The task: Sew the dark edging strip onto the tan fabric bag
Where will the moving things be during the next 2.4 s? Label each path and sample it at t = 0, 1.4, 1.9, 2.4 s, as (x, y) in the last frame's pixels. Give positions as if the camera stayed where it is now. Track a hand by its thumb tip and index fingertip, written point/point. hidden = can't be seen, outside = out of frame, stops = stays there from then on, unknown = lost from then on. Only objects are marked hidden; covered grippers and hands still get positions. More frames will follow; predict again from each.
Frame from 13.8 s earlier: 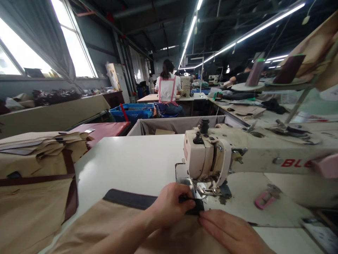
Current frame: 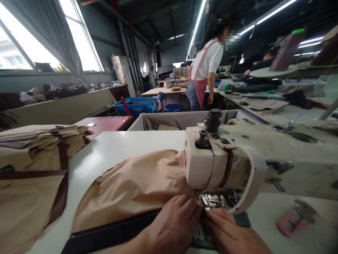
tan fabric bag with dark edging strip: (135, 195) (148, 178) stops
left hand: (200, 213)/(199, 213) (199, 212)/(205, 218) stops
right hand: (218, 231)/(203, 230) (220, 230)/(204, 224) (223, 228)/(207, 224) (222, 226)/(202, 218)

